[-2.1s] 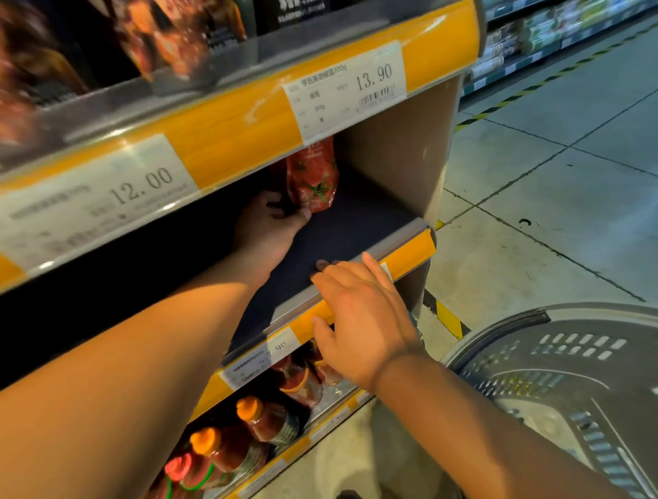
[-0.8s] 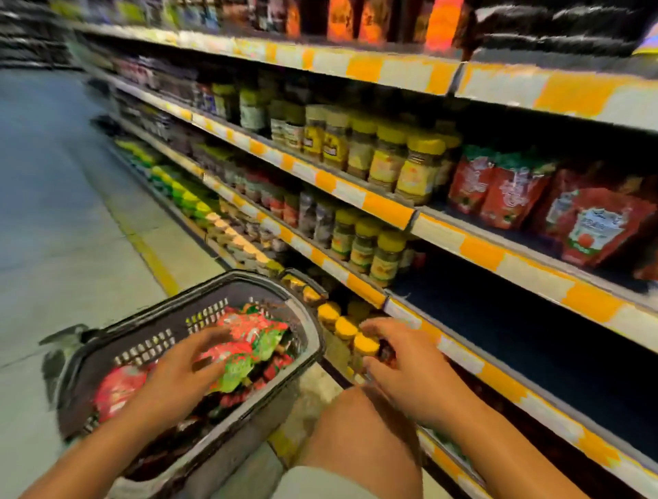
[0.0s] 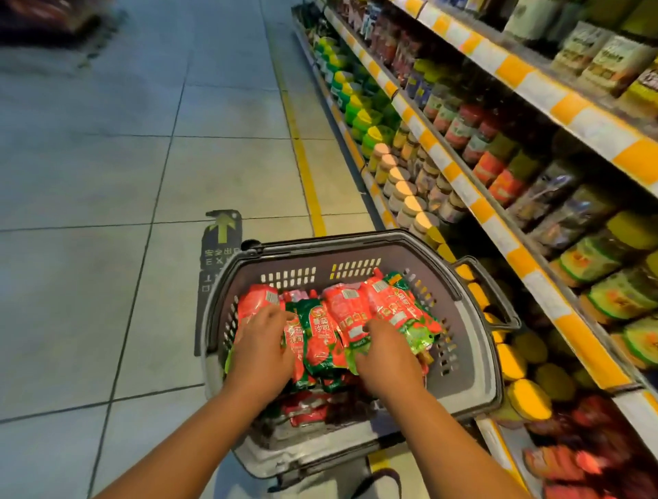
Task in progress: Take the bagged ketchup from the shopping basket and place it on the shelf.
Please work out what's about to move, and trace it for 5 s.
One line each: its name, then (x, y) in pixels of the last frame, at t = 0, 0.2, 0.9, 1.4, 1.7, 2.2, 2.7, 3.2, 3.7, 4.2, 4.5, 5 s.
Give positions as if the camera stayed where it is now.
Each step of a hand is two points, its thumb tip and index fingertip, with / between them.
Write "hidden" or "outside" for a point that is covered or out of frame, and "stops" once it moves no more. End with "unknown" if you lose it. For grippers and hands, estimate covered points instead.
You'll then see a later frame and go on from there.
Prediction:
red ketchup pouch with light green top: (258, 307) (258, 307) (263, 333) (282, 384) (286, 373) (286, 356) (292, 345) (409, 353) outside hidden hidden hidden
red ketchup pouch with light green top: (350, 314) (350, 314) (350, 314) (353, 367) (346, 351) (372, 362) (386, 367) (545, 414) hidden hidden hidden hidden
left hand: (289, 349)/(294, 317) (282, 355)/(282, 316) (276, 370)/(265, 326) (289, 414)/(285, 375) (276, 399)/(286, 374) (285, 396)/(296, 364) (295, 343)/(298, 342) (422, 334)/(421, 328) unknown
right hand: (362, 352)/(365, 330) (377, 365)/(380, 331) (383, 390)/(380, 341) (395, 430)/(388, 374) (379, 399)/(383, 379) (397, 355)/(411, 370) (404, 362)/(416, 358) (630, 424)/(645, 420) unknown

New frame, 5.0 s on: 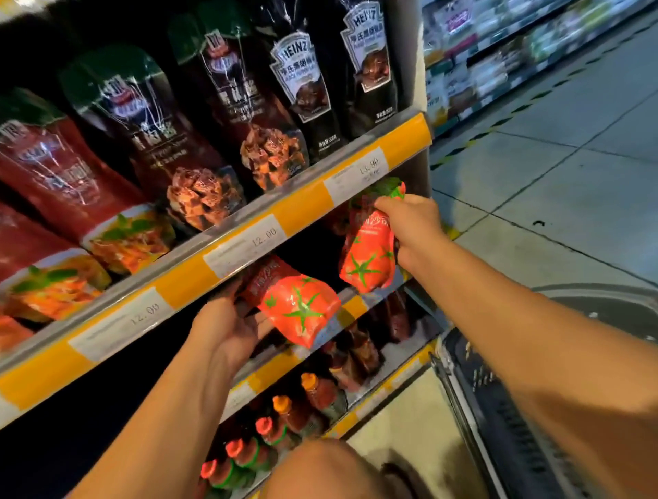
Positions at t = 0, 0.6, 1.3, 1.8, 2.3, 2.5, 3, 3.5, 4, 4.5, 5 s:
red ketchup pouch with light green top: (290, 298) (294, 272) (292, 264) (292, 264) (313, 250) (341, 232) (358, 210) (359, 211) (354, 225) (354, 225) hidden
red ketchup pouch with light green top: (371, 242) (361, 224) (354, 215) (344, 216) (332, 221) (332, 221) (332, 221) (332, 221) (332, 221) hidden hidden
left hand: (245, 280)/(258, 275) (274, 253)/(269, 252) (302, 288)/(295, 280) (303, 289)/(298, 283) (325, 279)/(321, 271) (350, 260)/(343, 253) (366, 232)/(351, 222) (363, 242)/(346, 230) (277, 341)/(274, 315) outside unknown
right hand: (372, 203)/(378, 209) (356, 215)/(365, 199) (363, 228)/(367, 205) (356, 217)/(357, 196) (364, 308)/(367, 282) (362, 309)/(367, 281) (368, 308)/(369, 285) (366, 307)/(367, 282) (354, 315)/(355, 279) outside outside

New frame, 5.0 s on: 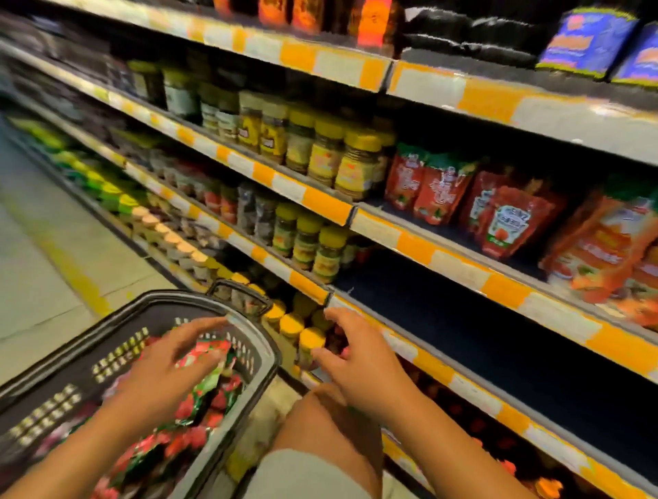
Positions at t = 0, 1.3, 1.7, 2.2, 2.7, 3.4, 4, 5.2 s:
red ketchup pouch with light green top: hidden (172, 366) (164, 361) (153, 355) (176, 361) (200, 330) (247, 326) outside
dark green ketchup pouch with red cap: hidden outside outside outside outside outside (82, 438) (563, 440)
left hand: (225, 352)/(228, 323) (153, 402)/(151, 379) (167, 376)/(155, 346) (152, 354)/(152, 351) (154, 388)/(157, 383) (150, 437)/(92, 417) (100, 438)/(45, 434) (549, 449)/(530, 434)
right hand: (311, 344)/(324, 304) (215, 381)/(212, 369) (169, 351)/(167, 349) (172, 376)/(180, 355) (190, 370)/(192, 368) (210, 346)/(211, 348) (255, 348)/(254, 346) outside

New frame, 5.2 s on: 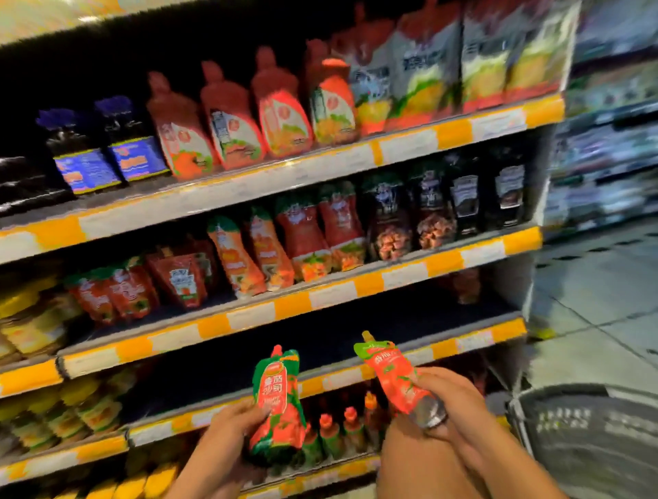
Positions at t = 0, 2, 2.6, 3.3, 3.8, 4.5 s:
red ketchup pouch with light green top: (396, 378) (479, 290) stops
dark green ketchup pouch with red cap: (278, 403) (393, 311) (396, 307) (406, 280) (406, 284) hidden
left hand: (274, 417)/(277, 411) (400, 330)/(391, 315) (399, 328)/(391, 318) (405, 287)/(391, 278) (403, 288)/(391, 279) (274, 389)/(275, 364)
right hand: (408, 382)/(407, 383) (494, 311)/(487, 284) (410, 355)/(411, 338) (414, 359)/(415, 342) (416, 359)/(414, 341) (341, 358)/(345, 337)

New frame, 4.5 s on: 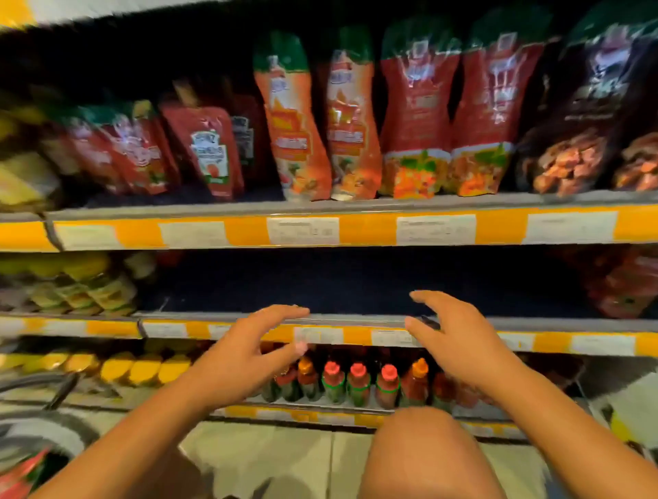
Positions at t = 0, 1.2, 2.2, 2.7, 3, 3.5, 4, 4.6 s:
dark green ketchup pouch with red cap: hidden hidden outside outside outside outside outside (283, 360)
dark green ketchup pouch with red cap: hidden outside outside outside outside outside outside (404, 368)
left hand: (307, 342)/(312, 307) outside outside outside outside outside outside (296, 372)/(274, 339)
right hand: (404, 318)/(412, 289) outside outside outside outside outside (96, 447)/(121, 363) (396, 390)/(404, 343)

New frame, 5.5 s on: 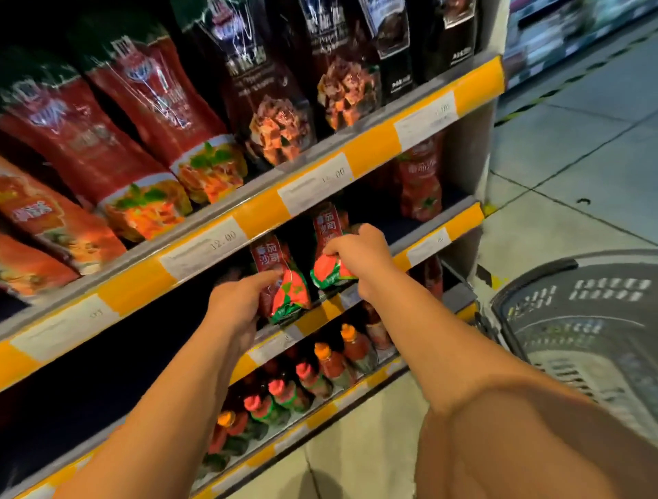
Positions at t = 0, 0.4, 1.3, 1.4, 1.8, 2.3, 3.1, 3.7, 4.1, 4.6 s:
dark green ketchup pouch with red cap: (278, 276) (292, 250) (295, 219) (296, 216) (297, 199) (298, 197) (300, 224) hidden hidden hidden
dark green ketchup pouch with red cap: (331, 245) (351, 216) (358, 201) (357, 197) (346, 186) (344, 183) (343, 206) hidden hidden hidden
left hand: (284, 274)/(276, 278) (296, 255)/(292, 248) (306, 243)/(293, 230) (306, 239)/(291, 226) (307, 225)/(290, 212) (307, 221)/(290, 210) (297, 262)/(285, 249) outside outside outside
right hand: (326, 249)/(343, 236) (359, 227)/(368, 200) (352, 217)/(365, 209) (347, 211)/(363, 197) (341, 202)/(356, 182) (344, 201)/(356, 177) (329, 237)/(336, 228) (115, 480)/(98, 437) outside outside

